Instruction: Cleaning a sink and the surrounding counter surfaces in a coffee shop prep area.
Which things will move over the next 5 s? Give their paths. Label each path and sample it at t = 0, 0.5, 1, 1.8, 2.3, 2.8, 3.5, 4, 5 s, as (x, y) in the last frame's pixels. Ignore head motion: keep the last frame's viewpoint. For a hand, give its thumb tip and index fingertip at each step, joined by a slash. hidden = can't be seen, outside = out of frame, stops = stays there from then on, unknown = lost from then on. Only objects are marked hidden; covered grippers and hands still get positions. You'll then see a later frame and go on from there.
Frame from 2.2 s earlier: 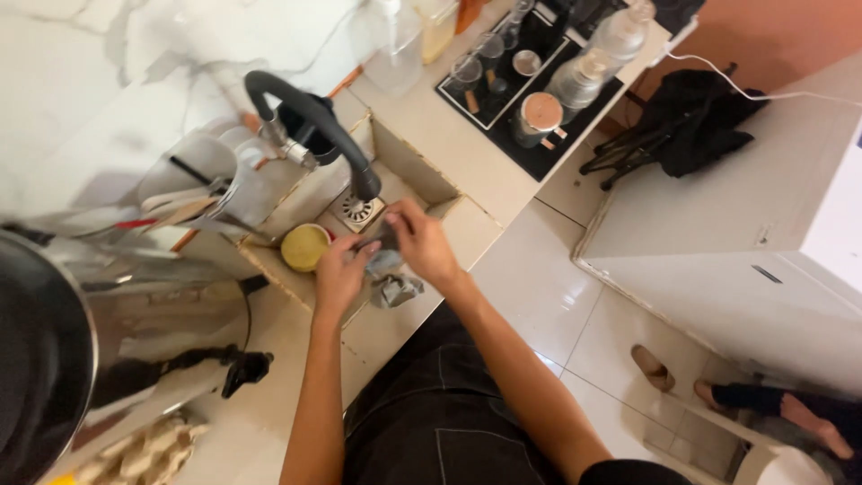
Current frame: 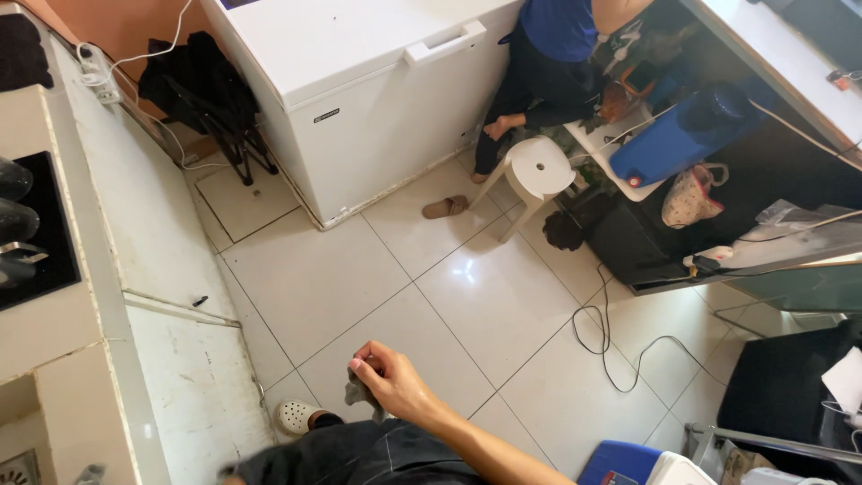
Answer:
dark gray cloth: (361, 391) (368, 388) (375, 387) (381, 319) (379, 297) (362, 375) (367, 339) (365, 328) (388, 302)
right hand: (354, 361)/(357, 369) (371, 359)/(366, 368) (409, 345)/(406, 345) (429, 294)/(427, 294) (411, 304)/(415, 290) (399, 396)/(401, 387) (399, 347)/(410, 348) (393, 343)/(406, 342) (388, 336)/(380, 322)

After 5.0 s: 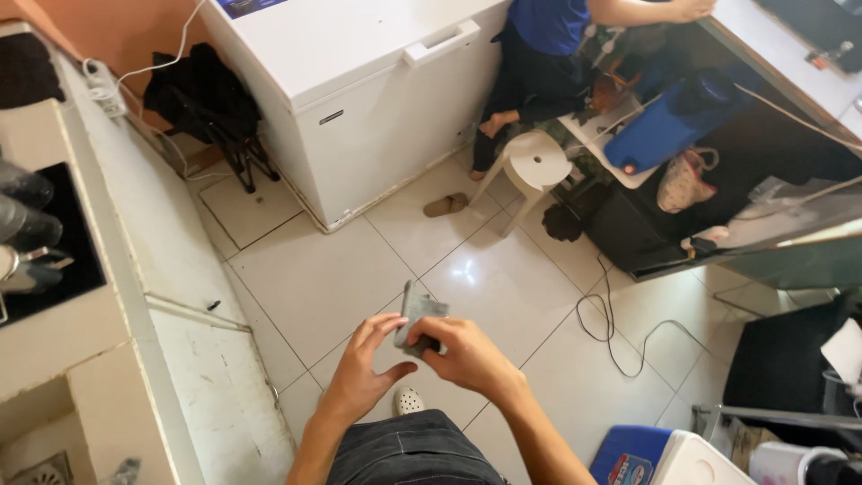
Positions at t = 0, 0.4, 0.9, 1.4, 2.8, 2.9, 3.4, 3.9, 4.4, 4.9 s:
dark gray cloth: (419, 318) (385, 375) (393, 355) (331, 394) outside outside outside outside outside outside
left hand: (417, 373)/(403, 322) (398, 393)/(380, 377) (345, 384)/(341, 375) (298, 413)/(303, 420) outside outside outside outside outside outside
right hand: (420, 352)/(413, 339) (402, 351)/(388, 347) (427, 326)/(425, 315) (379, 333)/(376, 332) outside outside outside outside outside outside

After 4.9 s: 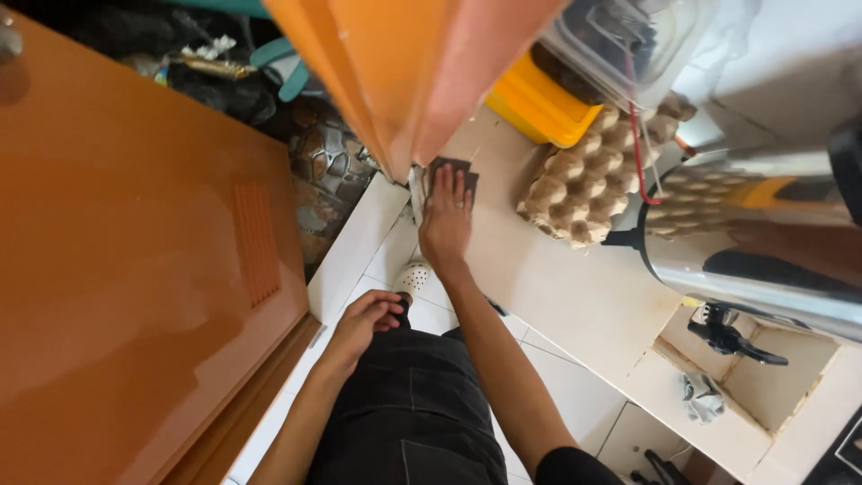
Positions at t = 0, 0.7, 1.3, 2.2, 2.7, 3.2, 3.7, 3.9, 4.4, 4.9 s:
dark gray cloth: (451, 183) (449, 170) (586, 263) (565, 247) (479, 230) (541, 282) (586, 272) (609, 278) (578, 270) (560, 257)
left hand: (381, 302)/(396, 298) (387, 317)/(401, 316) (452, 310)/(464, 315) (462, 306)/(472, 312) (434, 331)/(447, 333) (493, 332)/(501, 339) (518, 339)/(527, 343) (517, 341)/(526, 347) (507, 330)/(517, 334) (504, 340)/(515, 344)
right hand: (433, 199)/(445, 166) (436, 189)/(449, 156) (586, 267)/(612, 247) (568, 247)/(584, 222) (471, 251)/(490, 221) (549, 316)/(547, 289) (611, 267)/(624, 244) (622, 286)/(650, 269) (588, 290)/(610, 266) (593, 236)/(594, 247)

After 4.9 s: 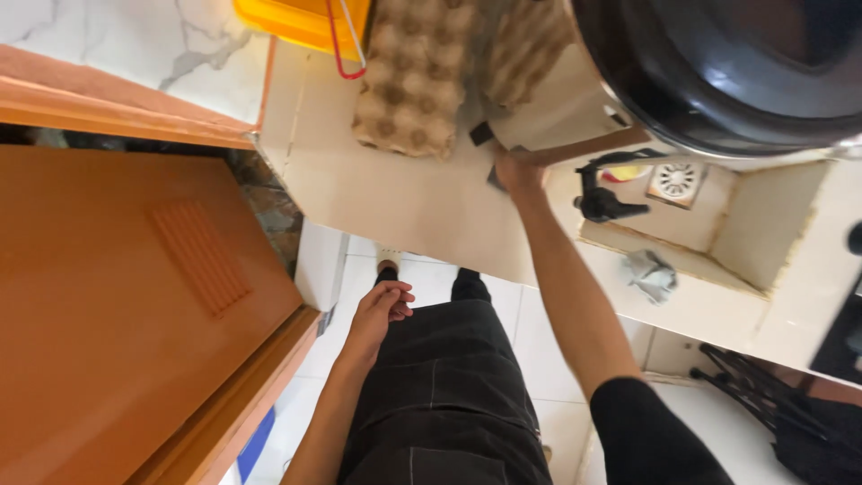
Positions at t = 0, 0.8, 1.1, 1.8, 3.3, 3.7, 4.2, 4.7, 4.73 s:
dark gray cloth: (500, 176) (482, 197) (534, 222) (604, 246) (572, 337) stops
light gray cloth: (651, 276) (665, 257) (678, 274) (667, 286) outside outside outside outside outside
left hand: (394, 290)/(410, 291) (626, 275)/(644, 276) (658, 278)/(662, 269) (659, 251)/(663, 251) outside outside outside outside outside
right hand: (504, 142)/(514, 153) (501, 234)/(511, 197) (576, 252)/(580, 233) (634, 251)/(667, 237) outside outside outside outside outside

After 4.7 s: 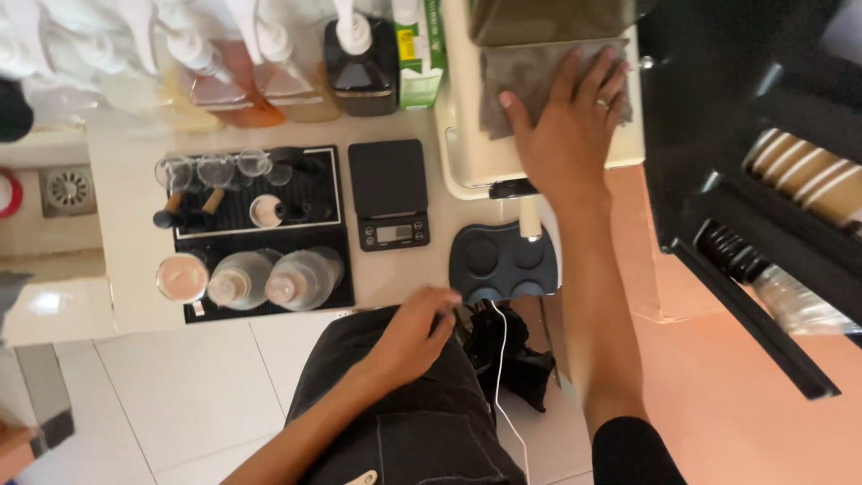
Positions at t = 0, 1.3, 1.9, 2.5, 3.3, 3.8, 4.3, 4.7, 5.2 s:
dark gray cloth: (11, 291) (11, 291) (11, 291) outside outside outside outside outside outside
left hand: (451, 321)/(456, 298) (187, 447)/(194, 429) (139, 447)/(152, 440) outside outside outside outside outside outside
right hand: (506, 99)/(581, 53) (283, 359)/(298, 336) (5, 335)/(14, 316) outside outside outside outside outside outside

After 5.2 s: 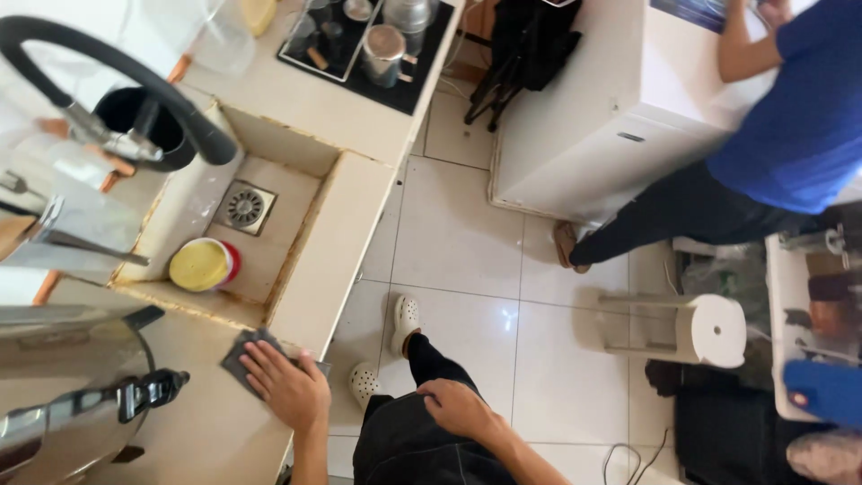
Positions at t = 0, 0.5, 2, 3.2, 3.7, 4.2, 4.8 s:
dark gray cloth: (263, 361) (332, 297) (359, 60) (407, 146) (406, 69) (293, 15) (293, 29)
left hand: (293, 352)/(250, 345) (359, 328)/(327, 294) (374, 116)/(357, 84) (412, 213)/(424, 190) (415, 137)/(413, 110) (312, 69)/(294, 40) (317, 73)/(289, 49)
right hand: (427, 398)/(420, 392) (465, 330)/(461, 319) (466, 220)/(462, 219) (491, 199)/(486, 199) (483, 199)/(479, 200) (469, 189)/(466, 191) (469, 189)/(464, 190)

